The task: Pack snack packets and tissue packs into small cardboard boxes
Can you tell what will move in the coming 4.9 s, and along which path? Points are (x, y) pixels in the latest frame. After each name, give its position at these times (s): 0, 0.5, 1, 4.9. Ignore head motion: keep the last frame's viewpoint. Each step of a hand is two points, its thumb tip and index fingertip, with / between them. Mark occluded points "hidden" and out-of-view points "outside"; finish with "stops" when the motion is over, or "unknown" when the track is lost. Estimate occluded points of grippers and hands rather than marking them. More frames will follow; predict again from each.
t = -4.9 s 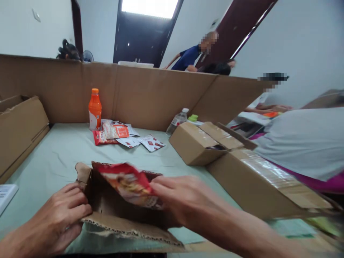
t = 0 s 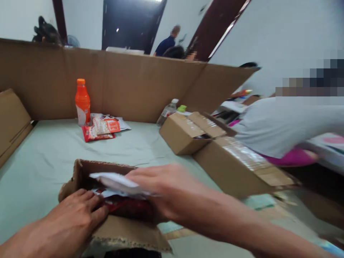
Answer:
long brown cardboard box: (113, 208) (115, 204) (117, 200) (203, 181)
bunch of flat white sachets: (119, 185) (99, 187) (118, 193) (217, 173)
right hand: (136, 196)/(127, 199) (116, 198)/(112, 195) (142, 167)/(127, 166) (231, 193)/(221, 190)

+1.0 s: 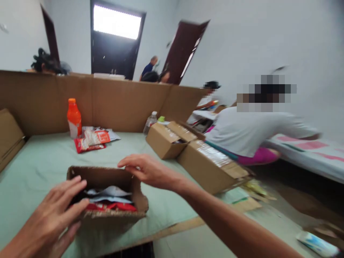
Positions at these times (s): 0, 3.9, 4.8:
long brown cardboard box: (106, 201) (179, 180) (165, 191)
bunch of flat white sachets: (107, 194) (186, 171) hidden
left hand: (71, 216)/(89, 206) (117, 203)/(122, 177) (134, 172)/(133, 158)
right hand: (127, 170)/(116, 171) (200, 187)/(192, 185) (177, 181)/(170, 179)

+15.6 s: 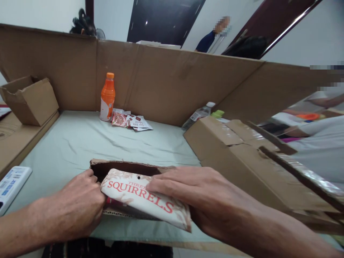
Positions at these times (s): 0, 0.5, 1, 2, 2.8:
small taped cardboard box: (134, 190) (133, 188) (131, 184) (121, 180) (184, 142)
beige and red Three Squirrels packet: (142, 197) (114, 185) (125, 184) hidden hidden
left hand: (100, 204)/(106, 209) (97, 204)/(95, 208) (86, 199)/(97, 181) (90, 180)/(98, 172) (130, 156)/(132, 148)
right hand: (167, 188)/(153, 199) (123, 184)/(122, 184) (155, 169)/(141, 170) (150, 217)/(131, 178) (191, 147)/(194, 141)

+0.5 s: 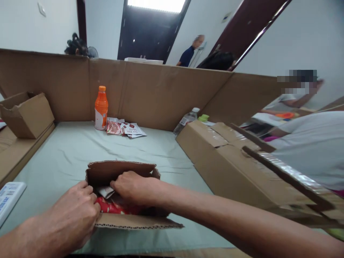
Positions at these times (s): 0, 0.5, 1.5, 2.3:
small taped cardboard box: (129, 197) (125, 192) (117, 189) (177, 147)
beige and red Three Squirrels packet: (110, 195) (120, 192) hidden hidden
left hand: (94, 216)/(92, 221) (82, 210)/(92, 191) (87, 191)/(94, 182) (126, 164)/(128, 156)
right hand: (120, 193)/(118, 193) (146, 176)/(135, 177) (148, 227)/(127, 186) (184, 152)/(186, 146)

